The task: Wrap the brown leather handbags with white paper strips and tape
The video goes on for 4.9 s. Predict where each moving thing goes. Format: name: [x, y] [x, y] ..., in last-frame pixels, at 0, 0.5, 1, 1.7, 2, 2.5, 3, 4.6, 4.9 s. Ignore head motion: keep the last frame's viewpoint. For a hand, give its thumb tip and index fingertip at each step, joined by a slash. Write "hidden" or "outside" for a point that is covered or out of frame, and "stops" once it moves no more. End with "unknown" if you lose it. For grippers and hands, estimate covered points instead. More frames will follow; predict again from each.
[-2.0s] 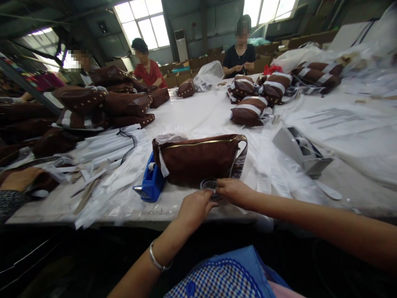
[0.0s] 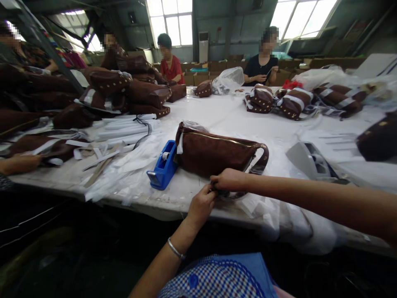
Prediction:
brown leather handbag with wrapped strap: [218, 155] [218, 154] [217, 155] [216, 156] [216, 157] [215, 157] [216, 157] [261, 183] [254, 165]
right hand: [218, 188]/[220, 191] [220, 189]/[223, 188] [223, 190]/[226, 193] [223, 192]/[222, 194] [231, 198]/[221, 190] [227, 200]/[222, 198] [232, 195]/[223, 192] unknown

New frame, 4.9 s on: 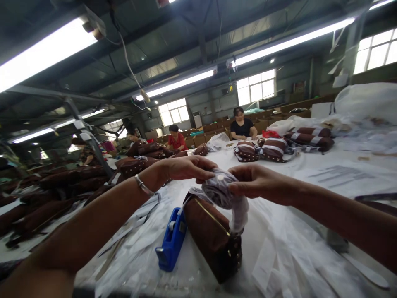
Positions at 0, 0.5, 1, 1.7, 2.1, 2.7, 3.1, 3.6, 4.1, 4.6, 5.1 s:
brown leather handbag with wrapped strap: [212, 235] [212, 237] [209, 248] [204, 251] [193, 234] [200, 237] [190, 236] [190, 246] [193, 247] [191, 248] [193, 250]
left hand: [218, 177]/[218, 180] [232, 189]/[225, 176] [216, 196]/[213, 191] [199, 210]/[198, 201] [176, 236]/[176, 227] [157, 228]/[161, 217] [164, 190]/[168, 190] [190, 204]/[194, 213] [194, 210]/[193, 198] [193, 225]/[189, 191] [193, 226]/[194, 206]
right hand: [229, 187]/[226, 191] [226, 166]/[225, 172] [215, 179]/[213, 185] [204, 216]/[205, 193] [190, 238]/[183, 211] [207, 207]/[208, 207] [227, 233]/[224, 233] [197, 216]/[191, 195] [193, 205]/[188, 196] [195, 218]/[190, 199] [207, 221]/[197, 204]

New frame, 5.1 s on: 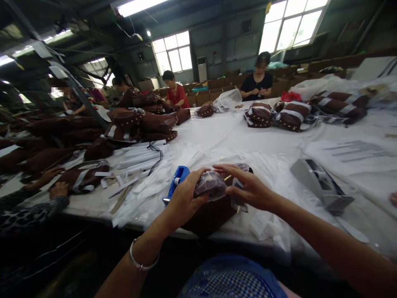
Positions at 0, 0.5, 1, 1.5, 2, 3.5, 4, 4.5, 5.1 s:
brown leather handbag with wrapped strap: [210, 214] [214, 209] [213, 212] [215, 216] [214, 229] hidden hidden hidden [218, 225]
white paper strip with brown back: hidden hidden hidden hidden hidden [118, 188] [124, 187] [132, 153] [259, 188]
left hand: [208, 191]/[209, 170] [206, 183]/[206, 167] [214, 185]/[215, 169] [215, 198]/[217, 166] [223, 187]/[225, 177] unknown
right hand: [226, 187]/[215, 169] [243, 176]/[234, 173] [222, 182]/[209, 170] [227, 186]/[216, 177] [226, 191]/[215, 182] [130, 184]/[130, 182] [136, 182]/[137, 179] [147, 156]/[147, 156] [270, 202]/[268, 210]

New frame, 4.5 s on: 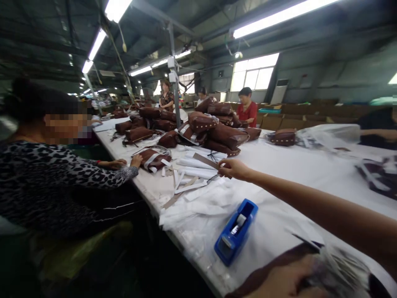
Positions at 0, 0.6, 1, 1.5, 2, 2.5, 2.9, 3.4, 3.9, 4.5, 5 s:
white paper strip with brown back: [208, 161] hidden hidden hidden outside outside hidden outside hidden outside outside

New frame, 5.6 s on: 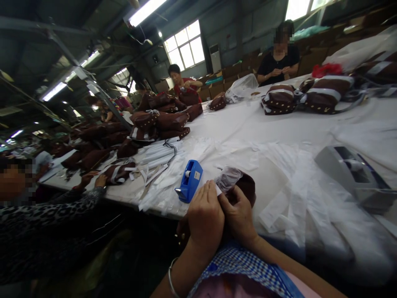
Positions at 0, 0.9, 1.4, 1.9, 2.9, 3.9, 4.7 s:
brown leather handbag with wrapped strap: [226, 217] [214, 218] [223, 200] [227, 192] [225, 200] [215, 213] [219, 212]
white paper strip with brown back: [218, 190] [217, 182] [215, 178] [215, 176] [213, 174] [217, 179] [224, 182]
left hand: [213, 194]/[215, 182] [217, 187]/[218, 180] [221, 180]/[216, 177] [220, 177]/[214, 174] [217, 176]/[210, 171] [220, 182]/[217, 177] [226, 186]/[223, 180]
right hand: [218, 190]/[220, 191] [223, 185]/[218, 179] [249, 176]/[243, 174] [370, 173]/[372, 180] outside [223, 181]/[222, 182] [232, 181]/[225, 177]

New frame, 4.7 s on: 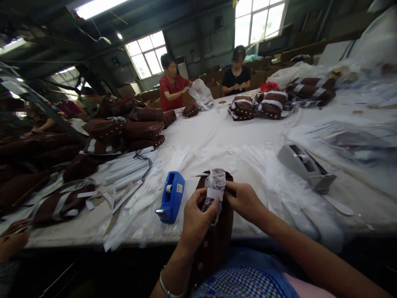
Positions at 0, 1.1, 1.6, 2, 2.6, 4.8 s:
brown leather handbag with wrapped strap: [215, 232] [211, 234] [196, 215] [209, 178] [218, 189] [214, 186]
white paper strip with brown back: [215, 194] [219, 188] [185, 175] hidden hidden hidden
left hand: [219, 199]/[213, 192] [210, 263]/[182, 222] [166, 231]/[167, 221] [159, 189]/[166, 173] [218, 213]/[210, 191] [195, 206]/[204, 200]
right hand: [223, 192]/[214, 188] [222, 186]/[218, 177] [224, 183]/[221, 176] [227, 182]/[224, 187] [240, 203]/[234, 198] [239, 196]/[228, 200]

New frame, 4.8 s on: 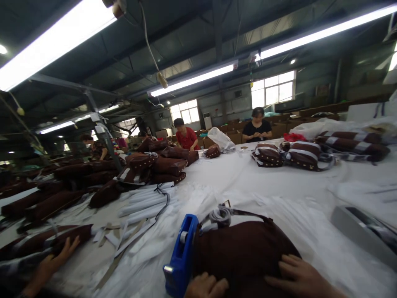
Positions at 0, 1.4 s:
brown leather handbag with wrapped strap: [243, 252] [235, 244]
left hand: [215, 280]/[228, 272] outside/[241, 276]
right hand: [284, 283]/[266, 285] [235, 266]/[225, 236]

